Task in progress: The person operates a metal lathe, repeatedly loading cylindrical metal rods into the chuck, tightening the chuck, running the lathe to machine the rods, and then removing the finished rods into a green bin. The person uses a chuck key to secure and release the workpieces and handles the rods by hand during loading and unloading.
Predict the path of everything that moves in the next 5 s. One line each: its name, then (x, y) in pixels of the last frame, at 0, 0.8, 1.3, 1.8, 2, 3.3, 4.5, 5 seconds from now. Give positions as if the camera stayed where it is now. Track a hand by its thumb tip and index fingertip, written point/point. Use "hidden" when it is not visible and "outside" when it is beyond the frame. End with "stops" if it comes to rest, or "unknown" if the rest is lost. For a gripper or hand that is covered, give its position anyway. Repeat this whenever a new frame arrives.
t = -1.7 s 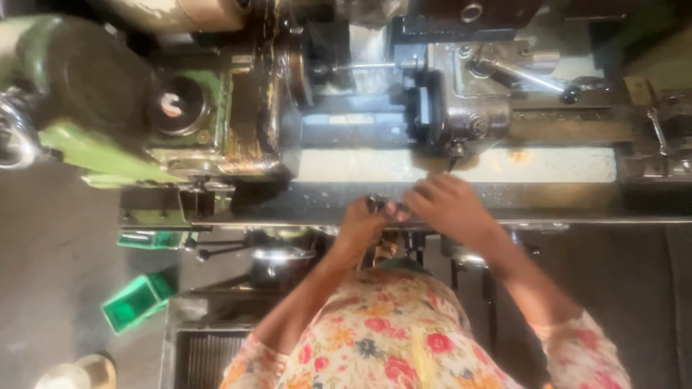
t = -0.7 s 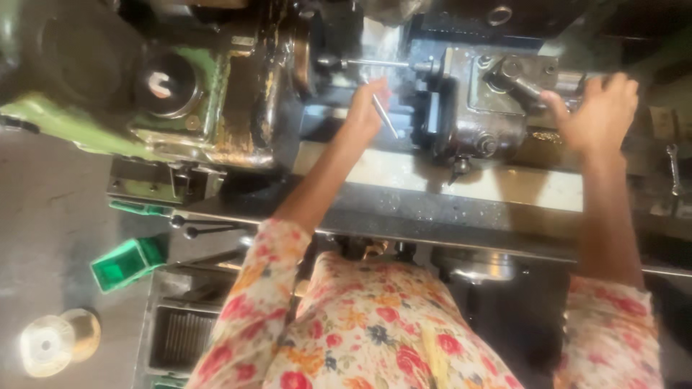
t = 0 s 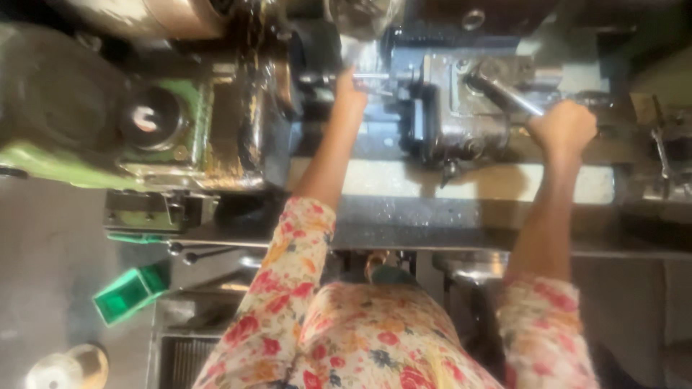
chrome tailstock lever with black knob: (515, 97) (527, 90) (526, 90) (529, 88) (529, 89) (526, 101) stops
steel rod: (368, 77) (367, 91) (362, 86) (362, 86) (360, 85) (351, 114) (311, 302) (314, 337)
steel rod: (374, 91) (356, 84) (353, 79) stops
small metal key wrench: hidden hidden hidden hidden hidden hidden (338, 298) (339, 330)
left hand: (365, 83)/(358, 49) (353, 73)/(350, 65) (352, 71)/(344, 63) (350, 73)/(346, 63) (339, 73)/(343, 68) (346, 80)/(345, 77) (329, 305)/(324, 302) (332, 337)/(316, 337)
right hand: (530, 121)/(550, 121) (556, 106)/(559, 102) (559, 105)/(562, 104) (563, 102)/(564, 97) (562, 104)/(563, 102) (576, 153)/(586, 160) (351, 297)/(344, 297) (348, 320)/(342, 328)

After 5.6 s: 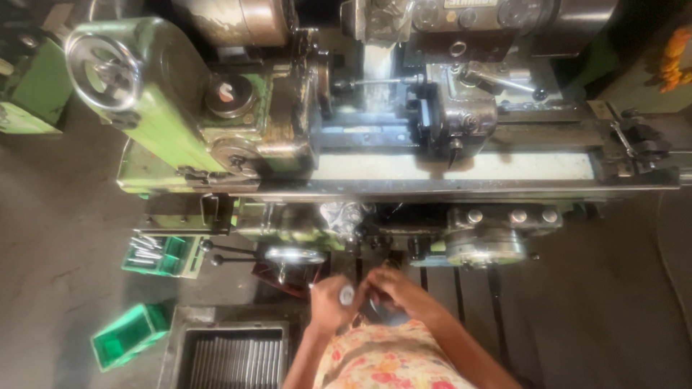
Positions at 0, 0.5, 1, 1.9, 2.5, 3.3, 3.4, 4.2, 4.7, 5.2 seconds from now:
steel rod: (346, 295) (340, 287) (337, 293) (340, 327) (261, 322) (223, 358) (217, 358) hidden hidden hidden
small metal key wrench: (370, 287) (362, 270) (357, 275) (374, 266) (432, 277) (455, 265) (460, 268) (472, 229) (476, 204) (446, 274)
left hand: (363, 283)/(350, 291) (357, 273)/(352, 281) (352, 279)/(346, 284) (334, 281)/(348, 293) (271, 308)/(266, 317) (230, 347)/(227, 326) (225, 344)/(223, 326) outside outside outside
right hand: (371, 275)/(365, 287) (364, 263)/(360, 270) (355, 268)/(355, 273) (378, 272)/(381, 265) (437, 279)/(439, 274) (463, 266)/(462, 263) (468, 267)/(465, 265) (472, 219)/(473, 215) (480, 198)/(478, 196) (447, 263)/(449, 265)

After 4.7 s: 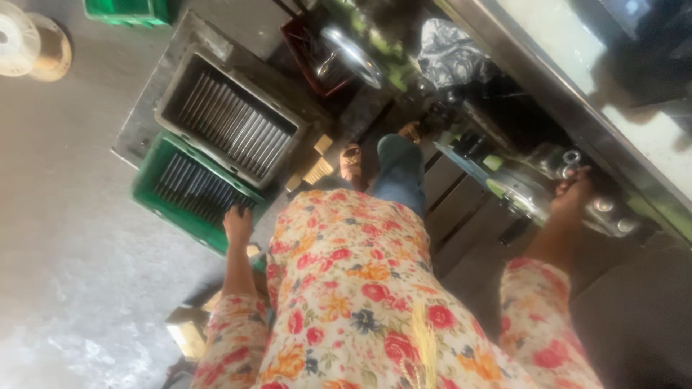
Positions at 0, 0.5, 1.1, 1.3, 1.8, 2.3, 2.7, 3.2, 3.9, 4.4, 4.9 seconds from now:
steel rod: hidden hidden hidden hidden (211, 194) (313, 129) (387, 142) (388, 161) (360, 140) (343, 166) (385, 172)
small metal key wrench: (571, 163) (472, 198) (479, 205) (488, 203) (471, 203) (398, 143) (406, 144) (395, 157) (399, 164) (378, 154) (430, 162)
left hand: (250, 198)/(238, 192) (248, 205)/(240, 192) (228, 196)/(226, 179) (215, 185)/(209, 167) (214, 191)/(204, 177) (316, 127)/(315, 108) (390, 139)/(398, 128) (390, 154)/(402, 140) (374, 143)/(372, 131) (365, 146)/(367, 143) (419, 147)/(417, 147)
right hand: (584, 163)/(584, 158) (483, 192)/(483, 194) (478, 191)/(483, 200) (486, 193)/(495, 200) (472, 195)/(478, 197) (410, 145)/(411, 146) (407, 150)/(410, 147) (405, 156)/(393, 164) (402, 166)/(402, 160) (388, 157)/(385, 148) (431, 171)/(436, 156)

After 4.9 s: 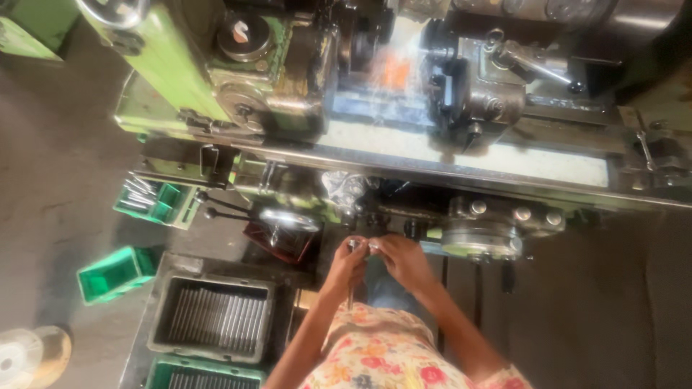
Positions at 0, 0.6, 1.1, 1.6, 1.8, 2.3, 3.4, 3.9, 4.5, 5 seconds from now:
steel rod: (351, 276) (368, 244) (376, 212) (382, 190) (384, 182) (390, 167) (389, 174) (356, 188) (352, 184) (349, 186)
small metal key wrench: (372, 246) (391, 243) (401, 197) (410, 190) (406, 179) (415, 166) (417, 174) (490, 172) (487, 171) (507, 175)
left hand: (363, 242)/(363, 244) (387, 243)/(385, 247) (384, 191)/(385, 203) (395, 179)/(390, 199) (399, 169)/(393, 190) (403, 152)/(396, 175) (404, 168)/(398, 185) (375, 154)/(366, 170) (360, 145)/(354, 166) (351, 143)/(350, 165)
right hand: (378, 252)/(372, 239) (401, 245)/(397, 238) (412, 188)/(422, 193) (405, 192)/(427, 191) (404, 178)/(424, 179) (412, 166)/(439, 169) (416, 178)/(429, 182) (509, 176)/(487, 179) (506, 172)/(478, 181) (522, 170)/(501, 183)

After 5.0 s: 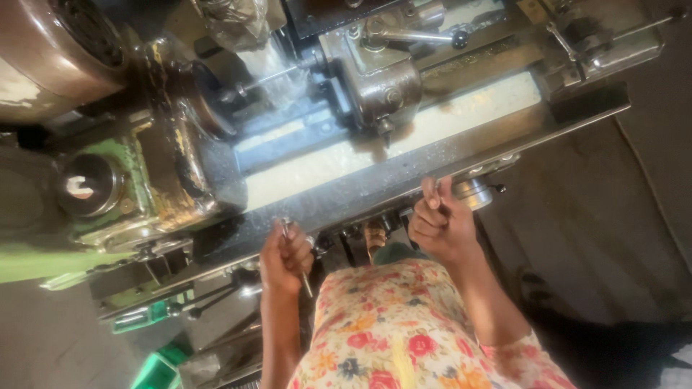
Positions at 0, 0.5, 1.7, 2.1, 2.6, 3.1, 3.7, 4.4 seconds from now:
chrome tailstock lever with black knob: (418, 37) (418, 37) (423, 33) (420, 45) (430, 31) (435, 31) (426, 50) (443, 34)
steel rod: (275, 76) (275, 76) (275, 76) (296, 98) (292, 92) (281, 80) (277, 81) (277, 119)
steel rod: (298, 265) (293, 260) (301, 84) (305, 108) (288, 91) (280, 76) stops
left hand: (276, 220)/(288, 243) (270, 220)/(282, 240) (279, 66)/(275, 56) (279, 75)/(267, 63) (263, 83)/(263, 83) (276, 77)/(260, 71) (253, 78)/(256, 76) (246, 86)/(255, 93)
right hand: (449, 178)/(436, 205) (454, 174)/(433, 197) (445, 44)/(464, 36) (448, 67)/(462, 59) (463, 38)/(471, 34) (465, 35)/(473, 31) (453, 63)/(466, 57) (462, 178)/(470, 176)

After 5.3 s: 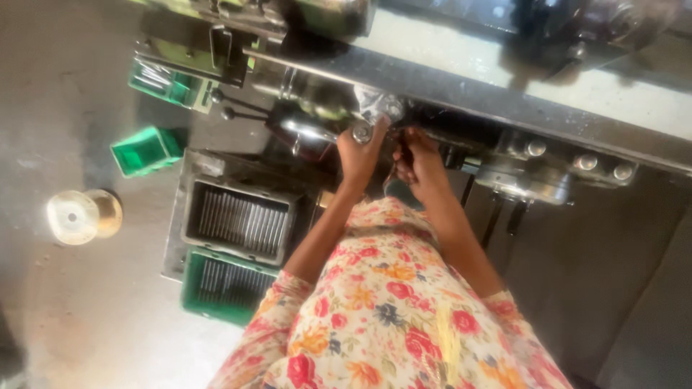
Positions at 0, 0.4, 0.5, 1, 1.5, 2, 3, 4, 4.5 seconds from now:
steel rod: (361, 133) (364, 173) (356, 168) (348, 169) (325, 181) (262, 217) hidden hidden hidden
steel rod: hidden hidden hidden hidden hidden hidden (226, 281) (370, 190) (357, 207)
small metal key wrench: (397, 158) (397, 174) (387, 174) (383, 169) (398, 162) (461, 195) (469, 200) (387, 188) (394, 209)
left hand: (384, 123)/(378, 137) (378, 157)/(365, 167) (374, 155)/(360, 164) (362, 152)/(359, 158) (332, 181)/(328, 181) (275, 208)/(247, 203) (228, 272)/(226, 268) (376, 179)/(377, 172) (382, 213)/(392, 204)
right hand: (410, 135)/(400, 143) (399, 157)/(395, 170) (397, 156)/(391, 168) (379, 163)/(379, 173) (407, 167)/(409, 165) (459, 193)/(463, 191) (468, 198)/(473, 198) (388, 197)/(390, 186) (399, 199)/(399, 214)

